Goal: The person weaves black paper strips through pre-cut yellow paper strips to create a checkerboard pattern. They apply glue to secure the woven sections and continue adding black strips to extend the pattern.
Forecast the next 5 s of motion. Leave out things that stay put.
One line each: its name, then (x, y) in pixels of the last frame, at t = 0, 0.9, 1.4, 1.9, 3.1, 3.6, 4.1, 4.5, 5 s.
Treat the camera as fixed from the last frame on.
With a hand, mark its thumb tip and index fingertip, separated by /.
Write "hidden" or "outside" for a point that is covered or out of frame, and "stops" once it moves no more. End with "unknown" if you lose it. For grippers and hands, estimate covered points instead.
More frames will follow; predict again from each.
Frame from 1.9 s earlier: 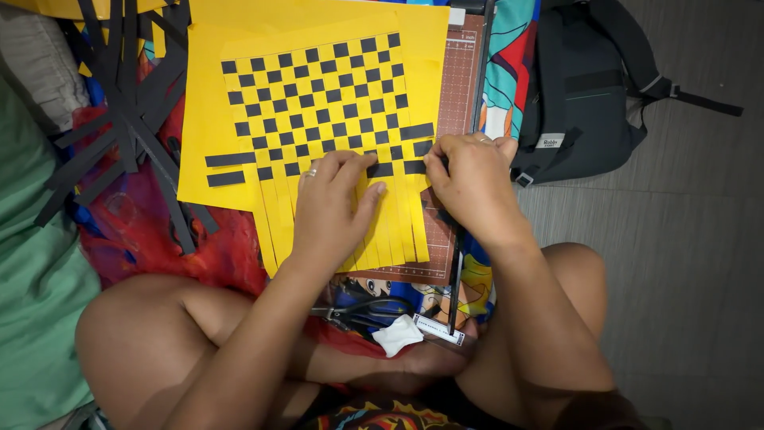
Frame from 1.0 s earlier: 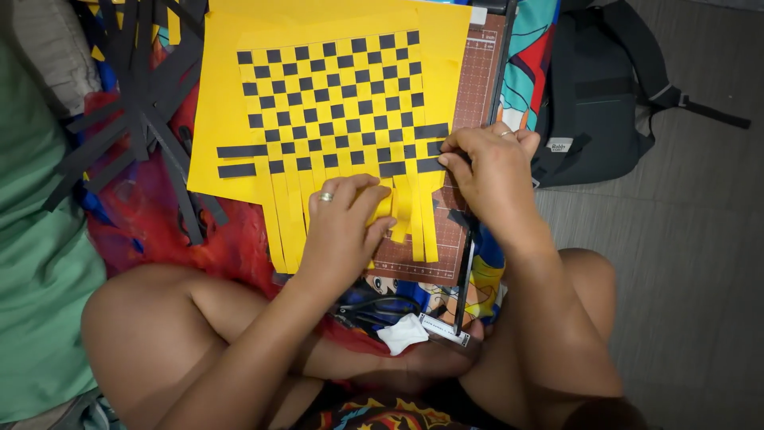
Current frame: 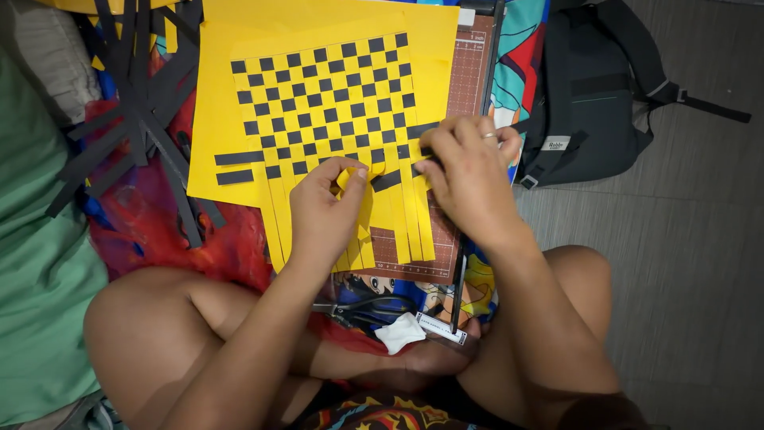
black paper strip: (417, 171) (390, 182) (396, 183) (499, 144) (502, 159) (481, 138) (500, 151) (504, 158) (411, 174)
yellow and black woven paper mat: (332, 131) (336, 133) (342, 133) (347, 138) (351, 141) (348, 143) (343, 145) (346, 143) (352, 142)
left hand: (362, 172)/(361, 172) (388, 198)/(383, 173) (391, 184)/(381, 176) (386, 185)/(378, 184) (393, 183)/(382, 180) (385, 170)/(379, 176) (372, 185)/(375, 172) (373, 182)/(371, 175) (342, 189)/(341, 182)
right hand: (421, 166)/(426, 146) (394, 171)/(399, 163) (401, 180)/(400, 167) (416, 176)/(406, 171) (405, 191)/(408, 183) (406, 191)/(411, 185) (411, 198)/(414, 186) (405, 197)/(408, 183) (453, 188)/(442, 140)

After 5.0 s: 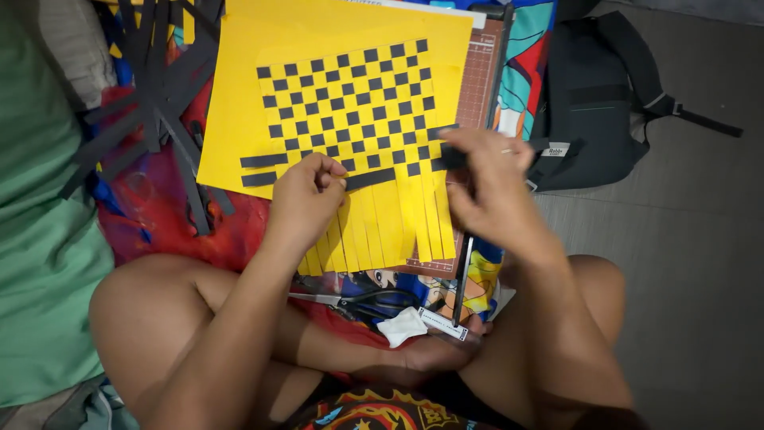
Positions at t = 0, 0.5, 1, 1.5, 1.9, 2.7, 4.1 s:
black paper strip: (413, 170) (370, 170) (380, 161) (384, 164) (373, 175) (441, 138) (425, 135)
yellow and black woven paper mat: (355, 136) (342, 136) (349, 131) (344, 139) (358, 133) (344, 135) (335, 144)
left hand: (343, 182)/(341, 176) (358, 173)/(356, 164) (389, 261)/(371, 211) (362, 199)/(356, 186) (347, 134)/(338, 134) (351, 183)/(354, 169) (360, 222)/(335, 188)
right hand: (454, 185)/(448, 137) (379, 193)/(385, 175) (389, 171)/(393, 165) (391, 171)/(397, 166) (385, 185)/(390, 177) (375, 183)/(370, 176) (369, 175)/(368, 171)

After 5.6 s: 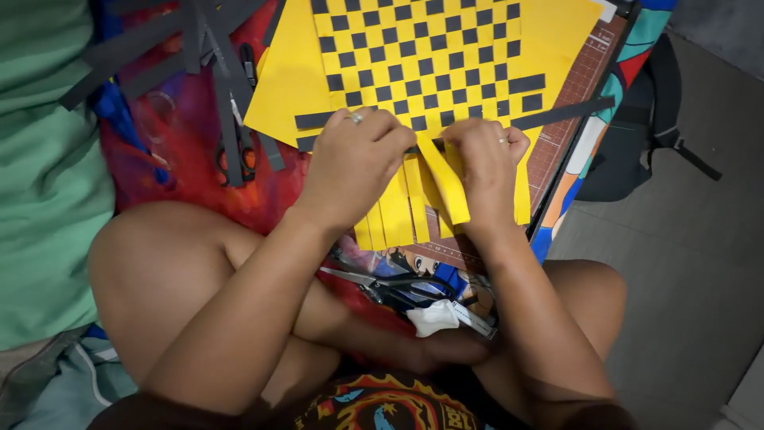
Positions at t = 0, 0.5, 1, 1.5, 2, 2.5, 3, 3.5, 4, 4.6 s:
black paper strip: (521, 123) (416, 140) (399, 137) (421, 132) (418, 138) (420, 141) (420, 147) (413, 153) (426, 151) (423, 151)
left hand: (400, 157)/(407, 143) (368, 136)/(370, 131) (393, 147)/(389, 128) (420, 217)/(420, 196) (418, 214)/(419, 196) (420, 230)/(421, 194) (410, 226)/(417, 188) (396, 202)/(413, 180) (429, 236)/(423, 184) (429, 231)/(421, 185)
right hand: (437, 160)/(443, 141) (445, 178)/(443, 159) (416, 143)/(421, 136) (421, 140)/(430, 135) (423, 155)/(421, 126) (420, 156)/(413, 137) (418, 160)/(414, 150) (420, 157)/(408, 137) (424, 172)/(411, 116) (425, 170)/(410, 135)

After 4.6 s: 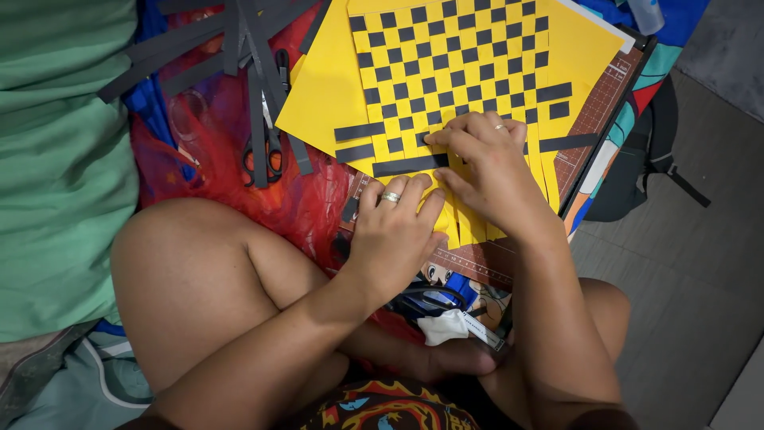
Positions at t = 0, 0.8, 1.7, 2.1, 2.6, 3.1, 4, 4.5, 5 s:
black paper strip: (442, 160) (431, 164) (469, 160) (470, 157) (467, 158) (468, 162) (521, 151) (415, 172) (439, 171)
left hand: (443, 238)/(439, 193) (426, 219)/(437, 196) (409, 205)/(426, 182) (412, 206)/(428, 180) (444, 216)/(446, 189) (403, 156)/(403, 134) (409, 232)/(398, 200) (411, 245)/(405, 210) (410, 228)/(407, 202)
right hand: (442, 179)/(431, 144) (439, 163)/(438, 159) (442, 177)/(435, 142) (464, 171)/(463, 147) (444, 170)/(447, 163) (438, 176)/(439, 174) (438, 157)/(439, 146) (439, 175)/(423, 169) (417, 188)/(419, 168)

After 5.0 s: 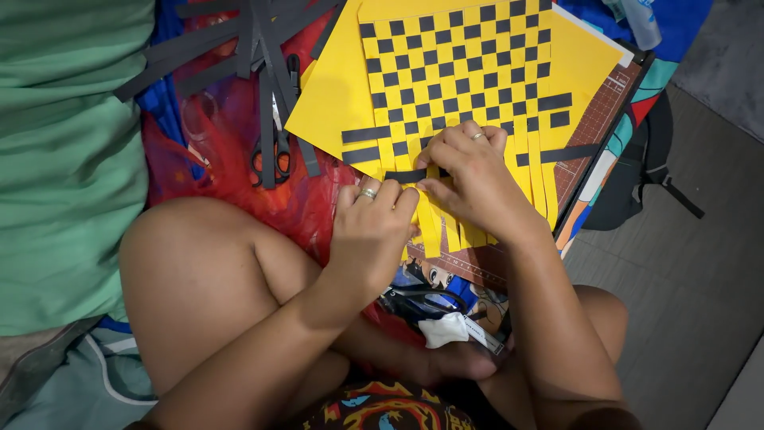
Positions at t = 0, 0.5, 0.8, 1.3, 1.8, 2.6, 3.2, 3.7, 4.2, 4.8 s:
black paper strip: (444, 172) (444, 168) (445, 172) (435, 175) (408, 169) (471, 159) (447, 152) (460, 153) (462, 155) (447, 153)
left hand: (415, 228)/(412, 202) (392, 183)/(391, 173) (389, 160)/(379, 154) (390, 174)/(391, 157) (367, 171)/(358, 159) (445, 225)/(454, 191) (484, 263)/(510, 196) (485, 270)/(502, 200) (489, 273)/(506, 200) (400, 169)/(387, 143)
right hand: (422, 189)/(424, 169) (426, 186)/(429, 168) (426, 194)/(425, 172) (430, 192)/(421, 171) (416, 192)/(412, 183) (555, 164)/(564, 136) (547, 164)/(558, 156) (567, 138)/(570, 138) (567, 143)/(571, 137) (443, 184)/(459, 149)

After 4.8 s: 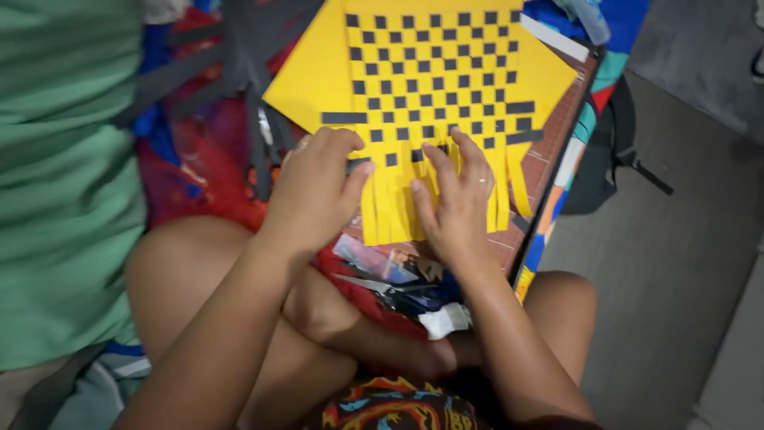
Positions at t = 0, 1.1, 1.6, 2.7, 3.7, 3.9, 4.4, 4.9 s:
black paper strip: (418, 155) (411, 154) (414, 154) (412, 145) (438, 146) (439, 146) (436, 147) (433, 152)
left hand: (373, 174)/(359, 151) (339, 151)/(327, 154) (350, 163)/(336, 147) (411, 224)/(411, 173) (414, 219)/(424, 167) (415, 218)/(423, 169) (426, 211)/(425, 173) (475, 239)/(495, 184)
right hand: (418, 186)/(429, 151) (383, 189)/(390, 160) (388, 187)/(391, 159) (425, 155)/(419, 145) (459, 153)/(450, 142) (456, 156)/(452, 145) (524, 161)/(529, 133) (529, 152)/(535, 146)

